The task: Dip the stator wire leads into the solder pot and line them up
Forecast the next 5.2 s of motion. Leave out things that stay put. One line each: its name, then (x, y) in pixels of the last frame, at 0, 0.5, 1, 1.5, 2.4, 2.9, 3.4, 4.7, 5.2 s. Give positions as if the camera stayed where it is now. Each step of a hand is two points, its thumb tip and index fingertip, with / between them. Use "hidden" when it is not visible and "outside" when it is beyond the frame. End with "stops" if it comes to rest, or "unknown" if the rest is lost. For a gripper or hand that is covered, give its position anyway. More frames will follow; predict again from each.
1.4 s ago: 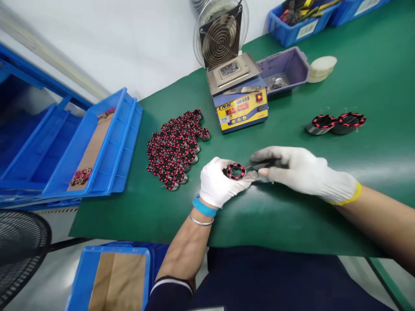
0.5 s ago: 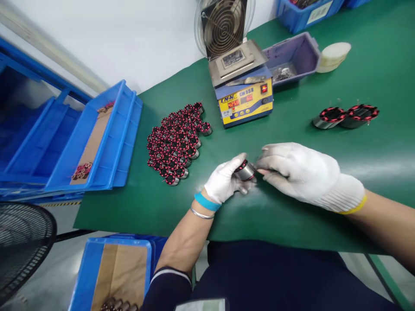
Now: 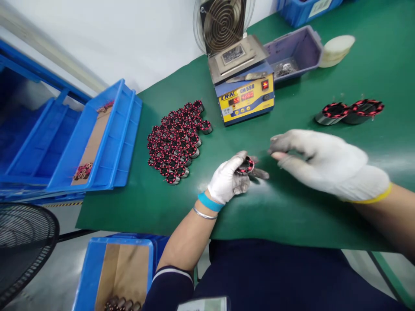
red and black wound stator: (245, 166) (253, 166) (256, 156) (255, 156) (257, 152) (258, 150) (249, 38) hidden (229, 143)
left hand: (246, 152)/(256, 161) (250, 159)/(251, 153) (262, 167)/(252, 148) (238, 153)/(233, 159) (259, 164)/(254, 171) (247, 155)/(242, 170) (269, 168)/(263, 165) (240, 146)/(226, 134) (232, 151)/(228, 134)
right hand: (272, 152)/(268, 153) (251, 165)/(242, 157) (254, 165)/(250, 152) (251, 162)/(251, 151) (253, 156)/(254, 143) (254, 156)/(256, 142) (248, 45)/(269, 37) unknown

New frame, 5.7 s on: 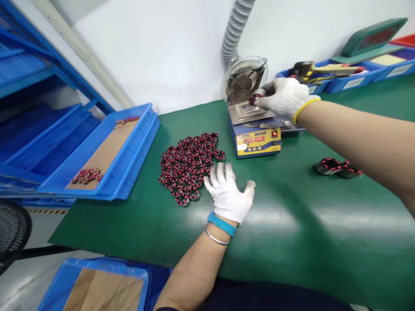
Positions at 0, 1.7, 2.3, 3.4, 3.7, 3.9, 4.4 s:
red and black wound stator: (255, 100) (326, 110) (373, 175) stops
red and black wound stator: hidden (237, 181) (246, 188) (259, 180) (260, 180) (260, 179) (257, 100)
left hand: (248, 182)/(228, 164) (244, 188)/(238, 180) (253, 194)/(241, 175) (251, 192)/(246, 200) (254, 182)/(249, 194) (245, 180)/(241, 190) (267, 195)/(262, 196)
right hand: (253, 100)/(264, 98) (315, 105)/(307, 103) (357, 162)/(348, 153) (259, 185)/(259, 169) (259, 185)/(259, 169) (259, 184)/(260, 169) (257, 104)/(262, 94)

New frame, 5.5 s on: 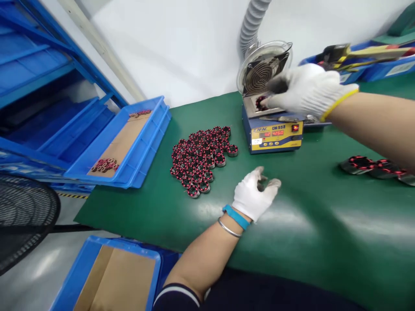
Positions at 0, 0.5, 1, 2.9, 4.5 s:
red and black wound stator: (263, 103) (255, 168) (284, 92) outside outside
red and black wound stator: hidden hidden hidden (254, 183) (261, 188)
left hand: (278, 183)/(264, 167) (253, 176)/(243, 159) (242, 172)/(223, 157) (262, 189)/(250, 173) (271, 195)/(261, 177)
right hand: (260, 101)/(271, 90) (253, 165)/(257, 172) (282, 96)/(286, 86) outside unknown

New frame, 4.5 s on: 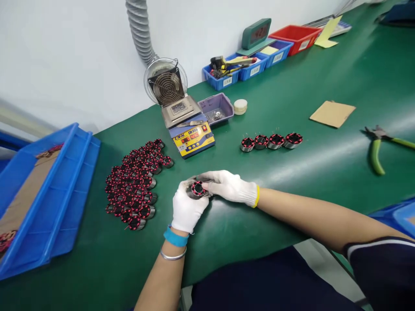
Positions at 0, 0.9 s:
red and black wound stator: (198, 189) (204, 178)
left hand: (206, 192)/(195, 179) (162, 180)/(177, 190)

